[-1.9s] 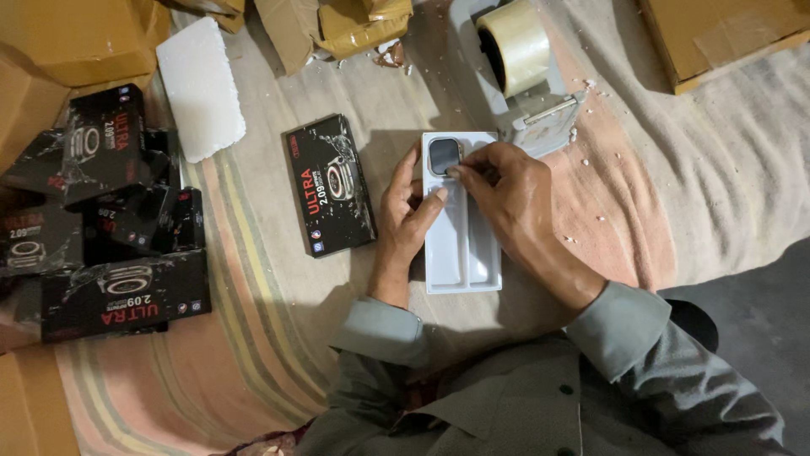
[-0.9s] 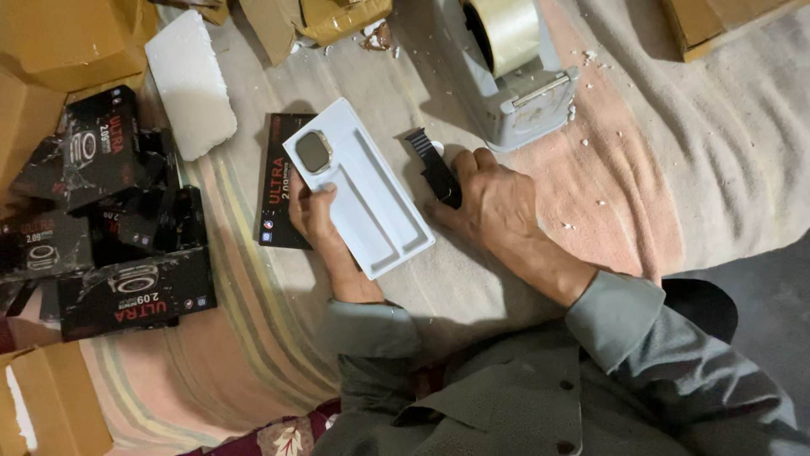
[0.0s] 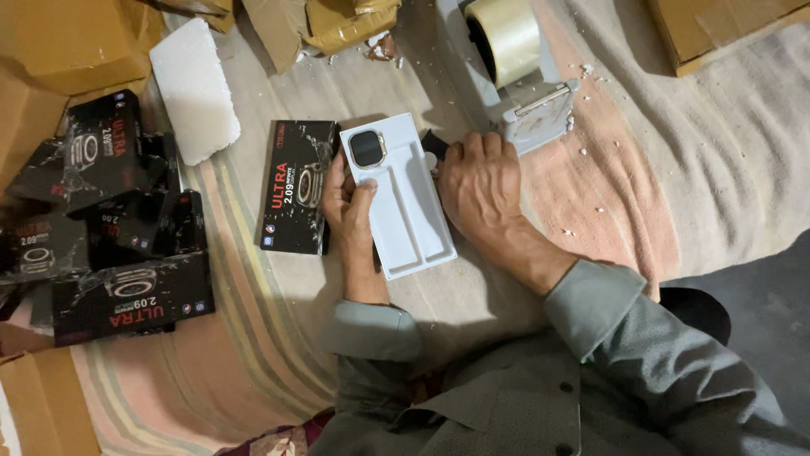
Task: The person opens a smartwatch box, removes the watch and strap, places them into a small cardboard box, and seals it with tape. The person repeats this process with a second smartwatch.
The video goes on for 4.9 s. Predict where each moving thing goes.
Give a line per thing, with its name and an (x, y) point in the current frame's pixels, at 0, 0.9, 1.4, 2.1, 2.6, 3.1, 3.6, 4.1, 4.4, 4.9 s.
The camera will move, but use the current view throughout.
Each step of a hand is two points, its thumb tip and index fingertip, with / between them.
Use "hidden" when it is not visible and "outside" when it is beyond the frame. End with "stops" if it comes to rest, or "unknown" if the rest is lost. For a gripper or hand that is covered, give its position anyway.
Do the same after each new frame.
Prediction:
long black ribbed strap: (434, 143) (464, 170) (421, 190) (417, 207) (416, 201) (420, 204) (422, 206) (421, 200) (422, 209) (418, 199)
black strap with buckle: hidden (493, 220) (493, 220) (493, 220) (493, 220) (484, 217) (482, 225) (455, 219) (429, 228) (422, 220)
right hand: (455, 156)/(463, 153) (482, 174)/(489, 166) (425, 171)/(430, 174) (419, 191)/(439, 189) (525, 188)/(527, 177) (500, 227)/(483, 212) (503, 216)/(481, 206) (478, 210)/(468, 199) (425, 193)/(402, 183) (420, 187)/(425, 164)

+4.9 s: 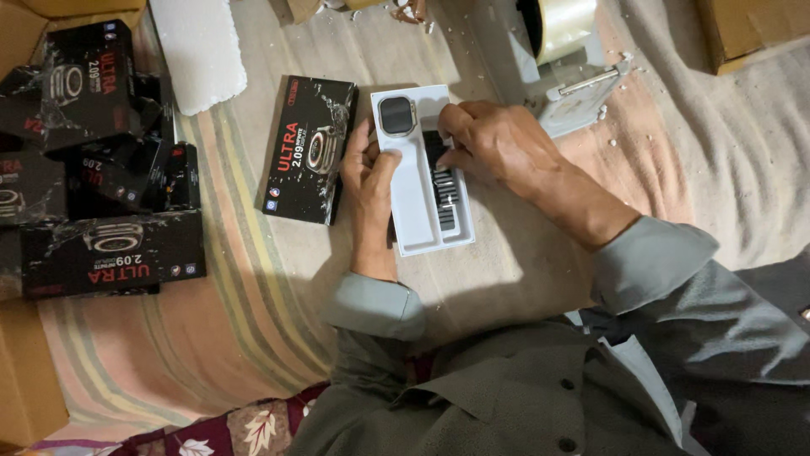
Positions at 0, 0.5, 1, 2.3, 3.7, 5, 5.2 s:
white plastic watch tray: (421, 171) (421, 167) (423, 166) (445, 159) (493, 159) (477, 143) (482, 141)
black ULTRA watch box: (308, 149) (308, 149) (308, 149) (308, 149) (308, 149) (275, 175) (325, 157)
smartwatch face: (396, 115) (393, 112) (397, 111) (420, 109) (458, 107) (458, 95) (462, 92)
long black ribbed strap: (438, 171) (439, 165) (440, 163) (467, 140) (511, 157) (494, 144) (499, 141)
black strap with buckle: (444, 193) (446, 178) (446, 181) (473, 155) (517, 182) (492, 167) (499, 164)
white charging cable: (489, 150) (489, 150) (489, 150) (451, 171) (487, 199) (473, 171) (480, 168)
left hand: (393, 153)/(383, 113) (393, 152)/(383, 115) (393, 150)/(389, 112) (417, 136)/(407, 106) (417, 172)/(412, 161) (268, 195)/(304, 153) (313, 176)/(335, 155)
right hand: (447, 157)/(457, 132) (463, 200)/(469, 188) (464, 189)/(466, 183) (445, 186)/(458, 197) (536, 162)/(527, 160) (511, 143)/(517, 142) (521, 143)/(518, 140)

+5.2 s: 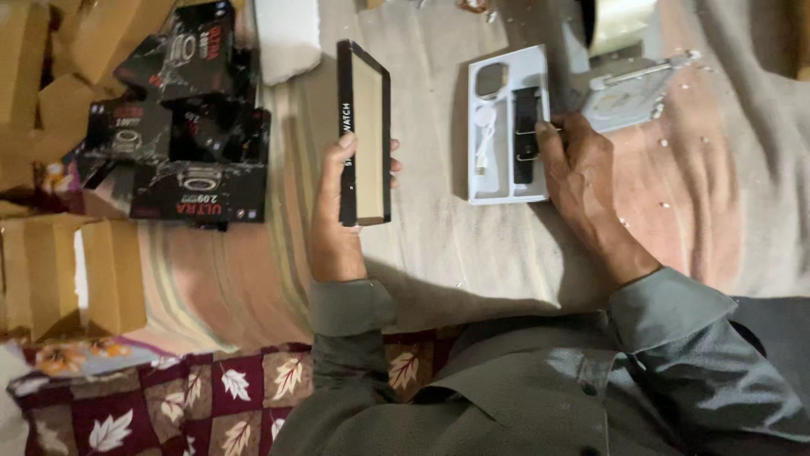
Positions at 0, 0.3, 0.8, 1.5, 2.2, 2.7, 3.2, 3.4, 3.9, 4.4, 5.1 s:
white plastic watch tray: (509, 127) (470, 141) (466, 152) hidden hidden hidden hidden hidden hidden hidden hidden
black ULTRA watch box: (364, 133) (426, 140) (430, 145) (483, 166) (470, 157) (473, 133) (488, 138) (496, 131) (501, 127) (496, 128) (485, 92)
smartwatch face: (491, 80) (451, 86) (445, 106) hidden hidden hidden hidden hidden hidden hidden hidden
long black ribbed strap: (525, 127) (489, 142) (475, 155) hidden hidden hidden hidden hidden hidden hidden hidden
black strap with buckle: (525, 149) (489, 166) (475, 179) hidden hidden hidden hidden hidden hidden hidden hidden
white charging cable: (485, 137) (450, 146) hidden hidden hidden hidden hidden hidden hidden hidden hidden
small brown cardboard box: hidden hidden hidden hidden outside outside outside outside outside (435, 35) (452, 156)
left hand: (349, 145)/(375, 134) (429, 146)/(427, 120) (437, 146)/(433, 121) (479, 224)/(494, 137) (448, 134)/(437, 137) (449, 139)/(439, 117) (464, 131)/(450, 125) (450, 26)/(435, 19) outside (377, 76)/(376, 65) (424, 138)/(408, 85)
right hand: (544, 127)/(546, 128) (506, 148)/(504, 148) (496, 160)/(491, 151) (520, 174)/(500, 169) (524, 162)/(504, 154) (492, 155)/(498, 172) (504, 142)/(503, 146) (511, 139)/(508, 137) (516, 135)/(513, 141) (511, 140)/(542, 111) (507, 127)/(501, 158)

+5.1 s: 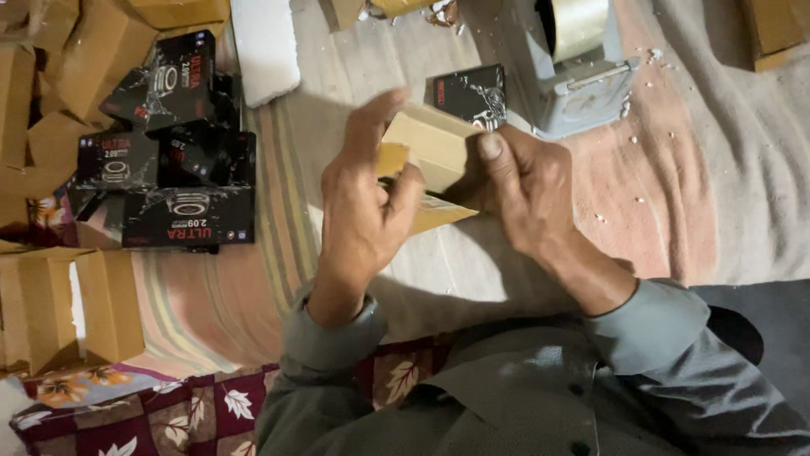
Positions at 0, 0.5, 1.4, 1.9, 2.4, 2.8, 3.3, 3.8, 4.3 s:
black ULTRA watch box: (467, 99) (467, 99) (671, 74) (494, 129) (450, 149) (473, 116) (472, 121) (478, 125) hidden
small brown cardboard box: (428, 171) (448, 186) (431, 195) (419, 205) (442, 164) (478, 146) (472, 154) (476, 148) (472, 134)
left hand: (406, 151)/(388, 101) (394, 171)/(409, 146) (357, 167)/(390, 141) (398, 143)/(401, 123) (413, 161)/(394, 108) (412, 109)/(432, 104) (435, 105)/(443, 88) (441, 94)/(455, 88) (474, 147)/(435, 94)
right hand: (489, 137)/(486, 168) (486, 151)/(501, 148) (659, 116)/(676, 97) (475, 181)/(507, 127) (459, 187)/(500, 116) (507, 135)/(519, 110) (513, 112)/(525, 94) (521, 117)/(516, 96) (509, 150)/(506, 107)

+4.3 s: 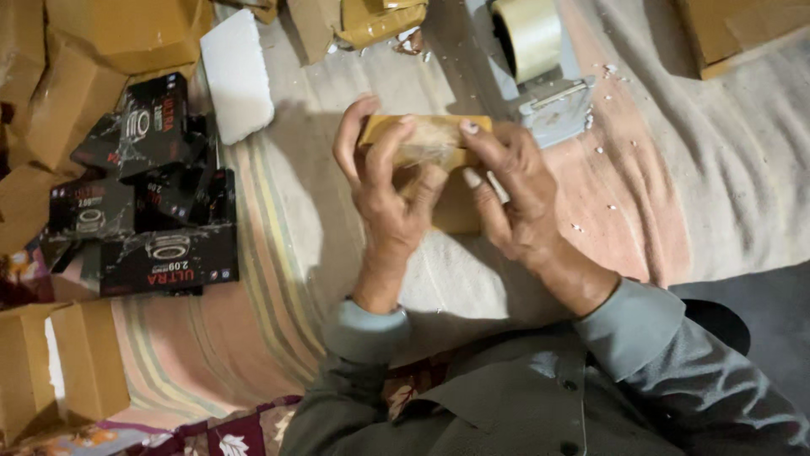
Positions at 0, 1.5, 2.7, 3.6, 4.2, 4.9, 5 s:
small brown cardboard box: (433, 167) (410, 179) (405, 177) (383, 189) (362, 195) stops
strip of clear tape: hidden (543, 97) (554, 123) (492, 231) (413, 201) (419, 201) (421, 202)
left hand: (441, 171)/(400, 122) (544, 139)/(490, 109) (534, 142)/(485, 125) (458, 213)/(407, 159) (432, 215)/(378, 170) (433, 218)/(405, 171) (429, 217)/(405, 172)
right hand: (476, 169)/(469, 130) (546, 80)/(582, 73) (566, 124)/(568, 147) (513, 232)/(504, 235) (432, 200)/(422, 130) (428, 194)/(413, 142) (429, 195)/(406, 142)

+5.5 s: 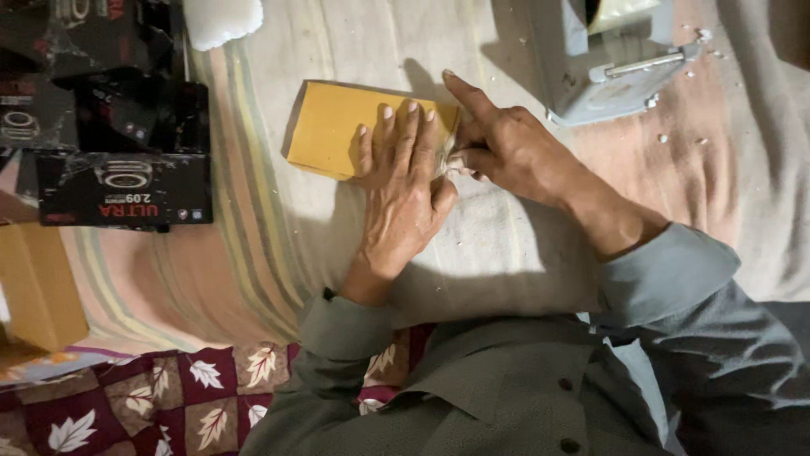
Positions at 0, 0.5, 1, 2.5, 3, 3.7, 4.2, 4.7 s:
small brown cardboard box: (373, 133) (370, 135) (381, 142) (408, 161) (418, 158) (428, 123) (442, 121) (460, 111)
left hand: (442, 181)/(425, 116) (433, 205)/(431, 101) (408, 195)/(445, 101) (342, 126)/(316, 87) (360, 122)/(345, 91) (422, 103)/(390, 63) (443, 169)/(406, 79) (443, 138)/(416, 76)
right hand: (464, 159)/(449, 72) (467, 143)/(475, 101) (422, 206)/(473, 133) (438, 137)/(469, 88) (440, 149)/(471, 109) (430, 98)/(463, 71) (439, 188)/(436, 85) (445, 162)/(463, 77)

